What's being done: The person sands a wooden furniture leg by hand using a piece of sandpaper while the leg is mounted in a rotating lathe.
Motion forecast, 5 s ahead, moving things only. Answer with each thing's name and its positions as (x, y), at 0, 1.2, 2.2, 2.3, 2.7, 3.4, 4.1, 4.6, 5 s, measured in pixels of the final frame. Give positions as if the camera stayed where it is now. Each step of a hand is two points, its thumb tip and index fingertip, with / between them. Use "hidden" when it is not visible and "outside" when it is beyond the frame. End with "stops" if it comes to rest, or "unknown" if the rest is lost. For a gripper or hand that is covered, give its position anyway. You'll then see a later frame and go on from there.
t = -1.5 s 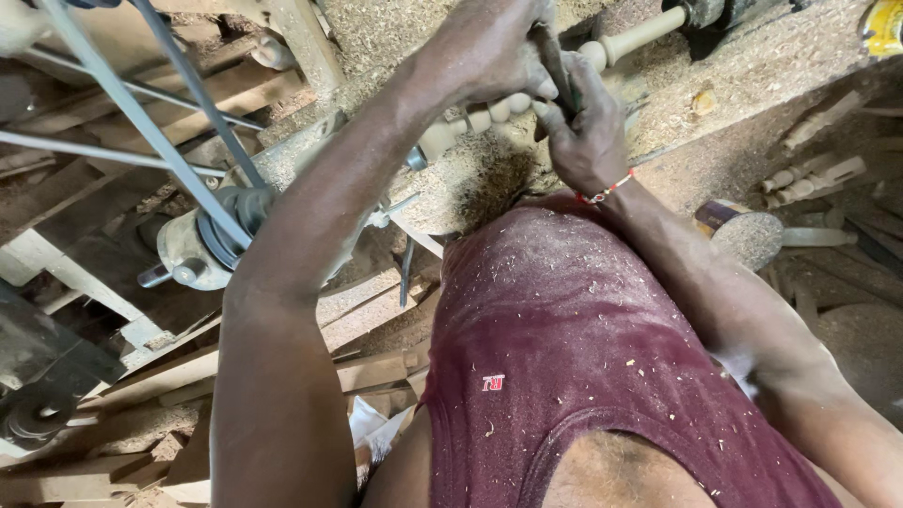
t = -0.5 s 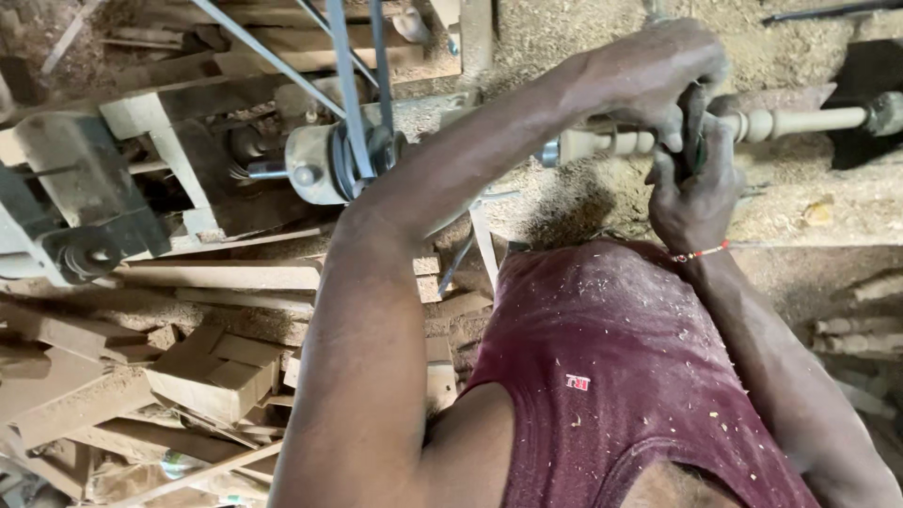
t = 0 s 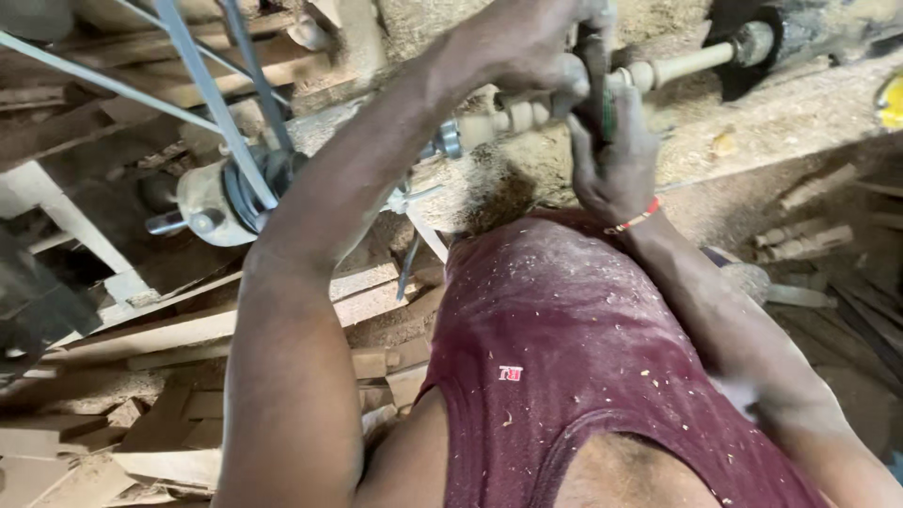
green-backed maroon sandpaper: (600, 82) (585, 62) (540, 106) (540, 102) (537, 98) (573, 76) (552, 86) (555, 86) (560, 84)
left hand: (569, 89)/(580, 61) (566, 76)/(568, 38) (519, 99)/(528, 80) (520, 99)/(526, 81) (520, 102)/(517, 86) (538, 99)/(536, 62) (532, 105)/(542, 69) (540, 107)/(547, 73) (540, 101)/(549, 67)
right hand: (579, 113)/(598, 95) (572, 91)/(574, 86) (546, 126)/(542, 105) (552, 129)/(545, 100) (558, 129)/(546, 92) (562, 106)/(562, 106) (537, 111)/(549, 101) stops

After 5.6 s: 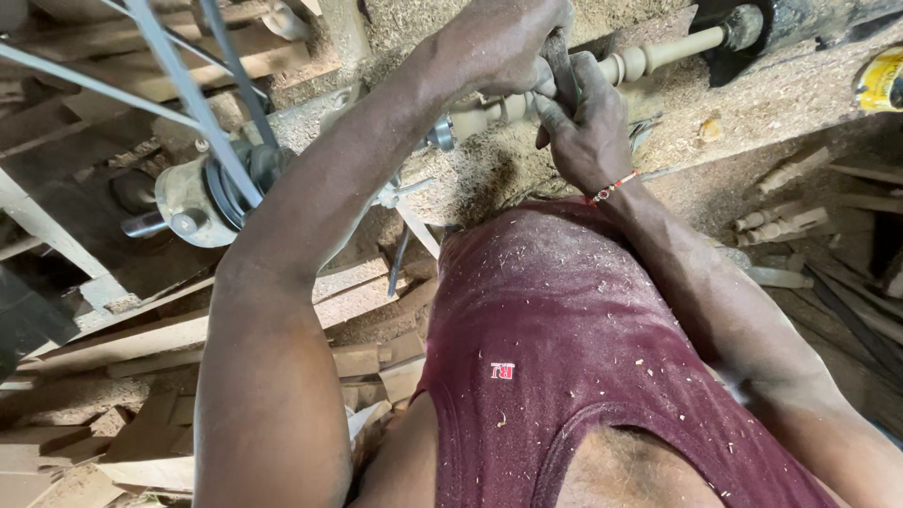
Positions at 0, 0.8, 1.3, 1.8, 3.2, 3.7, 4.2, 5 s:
green-backed maroon sandpaper: (560, 68) (541, 76) (546, 68) (530, 78) (519, 81) (517, 73) (522, 73) (532, 71)
left hand: (538, 77)/(542, 50) (527, 88)/(530, 59) (533, 87)/(541, 45) (518, 78)/(521, 58) (518, 64)/(512, 52) (519, 67)/(516, 50) stops
right hand: (542, 93)/(558, 89) (530, 109)/(545, 96) (536, 92)/(540, 88) (536, 103)/(539, 89) (543, 114)/(530, 84) (544, 103)/(532, 82) (537, 100)/(541, 91) (530, 101)/(526, 95)

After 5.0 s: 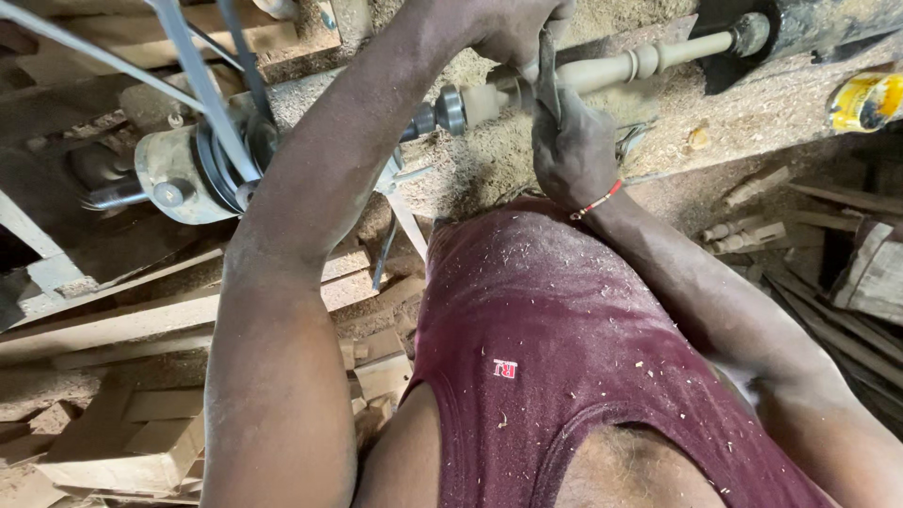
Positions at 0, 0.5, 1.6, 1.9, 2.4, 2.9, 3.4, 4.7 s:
green-backed maroon sandpaper: (546, 73) (523, 81) (668, 188) (664, 185) (643, 185) stops
left hand: (533, 74)/(533, 48) (526, 74)/(517, 54) (505, 105)/(516, 88) (507, 128)/(509, 123) (558, 175)/(544, 124) (557, 176)/(544, 140) (585, 181)/(565, 156) (639, 222)/(631, 175)
right hand: (543, 103)/(539, 97) (542, 120)/(541, 98) (687, 207)/(678, 215) (680, 205)/(671, 209) (691, 199)/(694, 208) (774, 215)/(772, 224) (683, 191)/(679, 190) (699, 185)/(693, 194)

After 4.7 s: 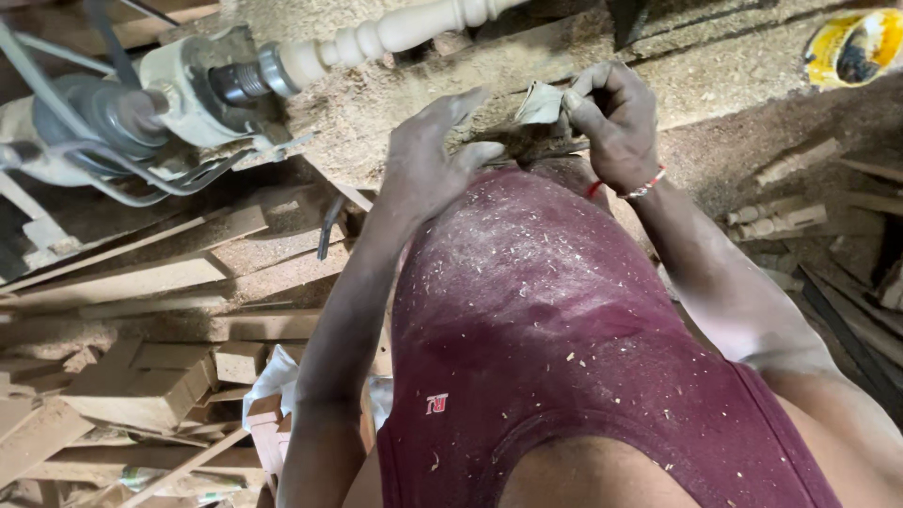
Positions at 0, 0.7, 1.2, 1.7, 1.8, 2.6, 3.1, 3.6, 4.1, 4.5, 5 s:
small pale folded sandpaper: (540, 104) (466, 122) (474, 57) outside outside outside outside outside (488, 4) stops
left hand: (500, 148)/(487, 92) (465, 119)/(483, 98) (484, 76)/(492, 31) outside outside outside outside outside outside outside outside
right hand: (572, 96)/(574, 109) (472, 147)/(489, 111) (493, 85)/(495, 50) outside outside (488, 14)/outside (480, 9)/(488, 6) (486, 9)/(486, 7) (486, 10)/(481, 7) (494, 10)/(483, 12) (492, 16)/outside

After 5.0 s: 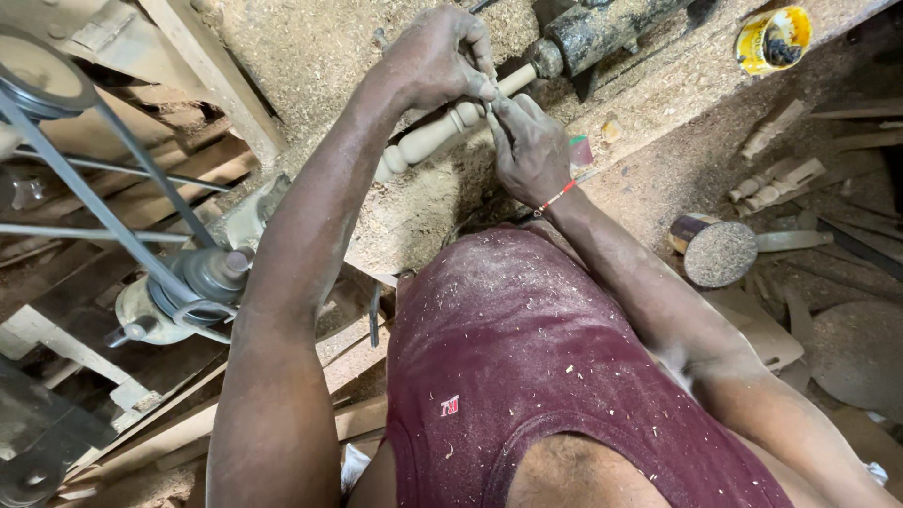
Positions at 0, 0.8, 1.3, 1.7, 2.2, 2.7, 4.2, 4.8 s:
small pale folded sandpaper: (490, 107) (527, 66) (517, 91) (528, 86) (523, 88) (515, 95) (456, 74) (517, 64)
left hand: (491, 94)/(480, 75) (524, 74)/(511, 58) (518, 76)/(503, 64) (528, 72)/(509, 56) (525, 73)/(507, 63) (513, 81)/(496, 72) (458, 73)/(447, 58) (506, 62)/(483, 44)
right hand: (493, 118)/(493, 104) (537, 111)/(524, 69) (525, 102)/(521, 77) (534, 92)/(528, 67) (526, 94)/(526, 68) (521, 107)/(516, 80) (456, 121)/(452, 82) (529, 99)/(528, 77)

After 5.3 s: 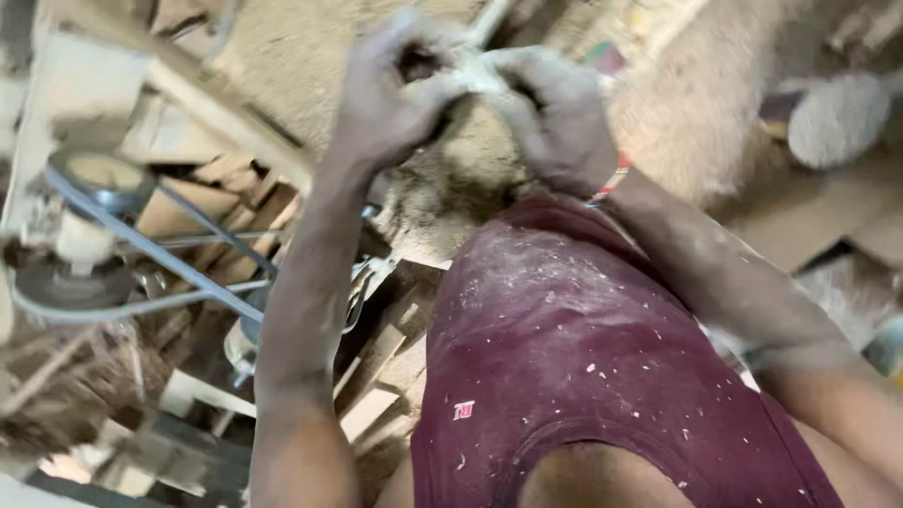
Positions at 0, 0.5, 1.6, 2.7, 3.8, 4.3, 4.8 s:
small pale folded sandpaper: (476, 71) (471, 79) (466, 84) (449, 107) (434, 119) (438, 107) (447, 93)
left hand: (473, 76)/(468, 40) (476, 75)/(470, 66) (465, 81)/(462, 69) (452, 99)/(445, 99) (433, 117)/(427, 110) (431, 104)/(426, 101) (444, 90)/(437, 88)
right hand: (497, 89)/(485, 67) (492, 92)/(506, 92) (482, 98)/(470, 76) (462, 117)/(453, 108) (454, 135)/(429, 109) (460, 129)/(437, 98) (459, 106)/(443, 86)

